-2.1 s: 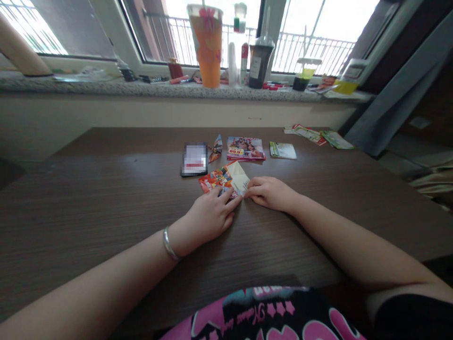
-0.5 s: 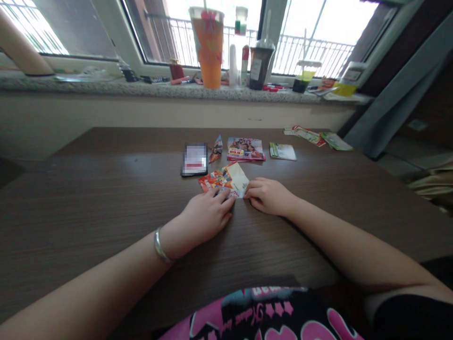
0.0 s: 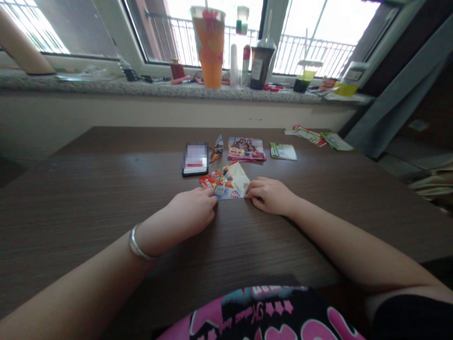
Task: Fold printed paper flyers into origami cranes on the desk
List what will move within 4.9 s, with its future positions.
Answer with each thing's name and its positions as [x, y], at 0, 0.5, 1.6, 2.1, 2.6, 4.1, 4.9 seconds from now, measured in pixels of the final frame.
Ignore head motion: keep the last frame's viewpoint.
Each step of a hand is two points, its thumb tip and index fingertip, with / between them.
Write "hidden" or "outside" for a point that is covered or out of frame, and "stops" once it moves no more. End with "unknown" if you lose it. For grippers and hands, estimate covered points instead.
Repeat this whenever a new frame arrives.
colorful printed flyer: [228, 181] [228, 181] [237, 199] [237, 194] [242, 191] [251, 189] [250, 188]
left hand: [214, 207]/[215, 207] [216, 203]/[214, 204] [232, 217]/[235, 194] [229, 208]/[232, 198] [229, 205]/[230, 201] [232, 225]/[245, 201] [230, 222]/[243, 204]
right hand: [252, 199]/[246, 201] [254, 198]/[247, 201] [250, 208]/[244, 201] [250, 212]/[243, 204] [248, 206]/[249, 205] [255, 191]/[260, 191] [249, 194]/[255, 192]

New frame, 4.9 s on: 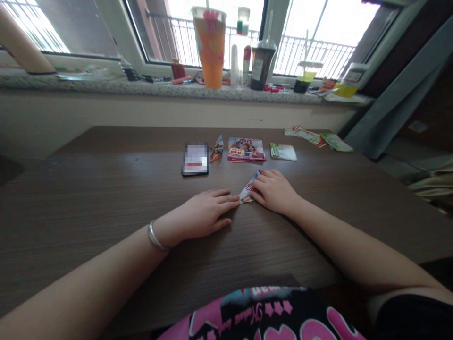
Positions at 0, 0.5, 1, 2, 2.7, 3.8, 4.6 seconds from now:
colorful printed flyer: [250, 188] [257, 179] [258, 178] [258, 179] [254, 179] [244, 184] [239, 180]
left hand: [230, 221]/[243, 204] [228, 220]/[241, 207] [231, 216]/[239, 207] [224, 214]/[238, 208] [229, 218]/[245, 205] [230, 220]/[240, 208] [237, 222]/[243, 203]
right hand: [248, 194]/[254, 192] [246, 196]/[251, 196] [246, 195]/[251, 196] [245, 196]/[250, 196] [243, 198]/[248, 198] [252, 183]/[249, 177] [246, 192]/[245, 176]

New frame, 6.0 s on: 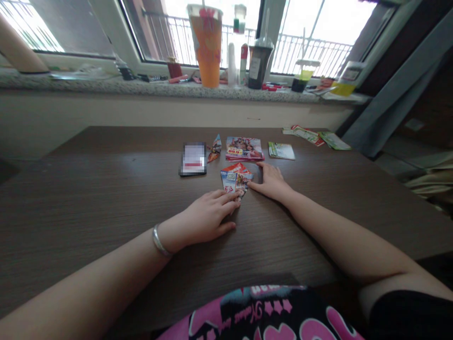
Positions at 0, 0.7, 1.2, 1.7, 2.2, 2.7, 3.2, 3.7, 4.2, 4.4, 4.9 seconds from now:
colorful printed flyer: [236, 180] [237, 184] [236, 187] [234, 188] [234, 191] [234, 190] [234, 192] [239, 193] [239, 195] [237, 193] [236, 191]
left hand: [235, 226]/[241, 207] [230, 222]/[235, 221] [229, 221]/[235, 224] [231, 222]/[240, 223] [230, 211]/[233, 190] [234, 218]/[229, 187] [231, 212]/[228, 188] [230, 208]/[229, 186] [230, 206]/[227, 179] [226, 197]/[222, 171] [216, 183]/[217, 173]
right hand: [247, 182]/[257, 164] [252, 175]/[259, 165] [252, 179]/[251, 168] [244, 190]/[239, 179] [243, 192]/[237, 177] [242, 193]/[238, 177] [254, 174]/[245, 177] [250, 192]/[248, 187] [248, 208]/[240, 182] [247, 208]/[239, 181] [245, 206]/[241, 176]

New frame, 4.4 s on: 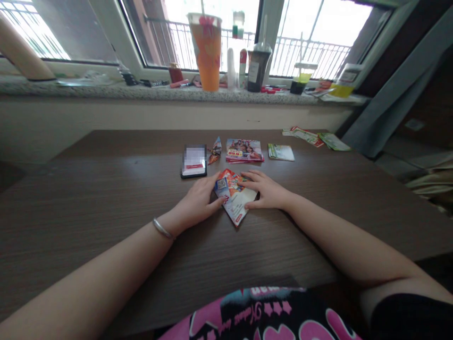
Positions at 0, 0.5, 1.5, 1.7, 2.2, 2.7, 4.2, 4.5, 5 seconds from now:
colorful printed flyer: [235, 195] [233, 192] [232, 191] [231, 191] [234, 192] [235, 191] [230, 187] stops
left hand: [224, 198]/[221, 173] [214, 185]/[216, 175] [215, 193]/[213, 175] [214, 193]/[213, 175] [223, 202]/[232, 197] [225, 206]/[236, 202] [229, 214]/[243, 207] [231, 223]/[245, 207] [231, 230]/[246, 212]
right hand: [244, 209]/[237, 183] [243, 207]/[239, 178] [245, 201]/[242, 175] [247, 200]/[242, 181] [245, 203]/[243, 177] [251, 205]/[243, 181] [248, 187]/[250, 185] stops

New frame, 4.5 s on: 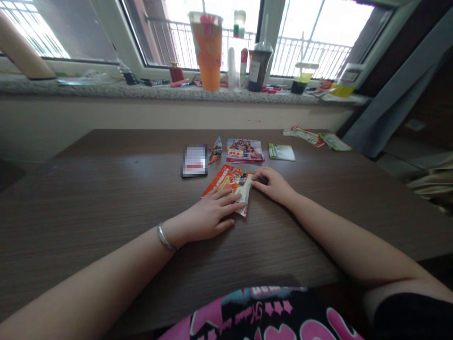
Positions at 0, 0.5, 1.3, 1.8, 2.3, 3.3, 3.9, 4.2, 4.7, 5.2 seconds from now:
colorful printed flyer: [233, 186] [233, 186] [231, 185] [231, 184] [231, 185] [233, 184] [234, 187] [234, 189] [234, 197] [232, 196]
left hand: [233, 222]/[247, 206] [233, 229]/[248, 211] [233, 228]/[246, 210] [233, 228]/[244, 210] [233, 228]/[246, 210] [234, 224]/[241, 201] [230, 209]/[227, 184] [232, 208]/[226, 173] [235, 217]/[233, 174] [233, 208]/[232, 172]
right hand: [251, 183]/[253, 182] [251, 183]/[255, 183] [254, 180]/[253, 181] [251, 186]/[254, 180] [247, 187]/[251, 187] [248, 187]/[250, 185] [247, 189]/[249, 186] [246, 188]/[246, 185] [243, 196]/[241, 193] [244, 195]/[246, 198]

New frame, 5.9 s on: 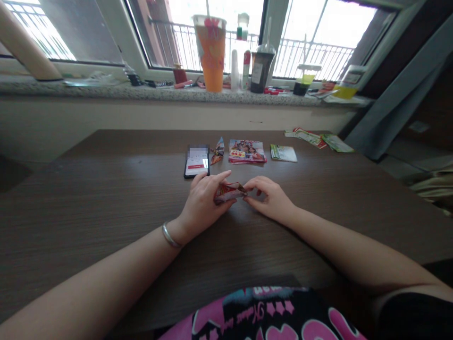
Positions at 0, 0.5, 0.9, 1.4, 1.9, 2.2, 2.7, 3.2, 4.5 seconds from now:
colorful printed flyer: [230, 193] [232, 192] [233, 192] [233, 190] [239, 189] [235, 188] [234, 180] [235, 180] [238, 182]
left hand: [232, 198]/[230, 173] [233, 198]/[233, 187] [232, 196]/[235, 186] [229, 194]/[235, 184] [234, 197]/[236, 193] [233, 194]/[234, 185] [233, 193]/[235, 191] [236, 197]/[237, 197] [230, 193]/[229, 194]

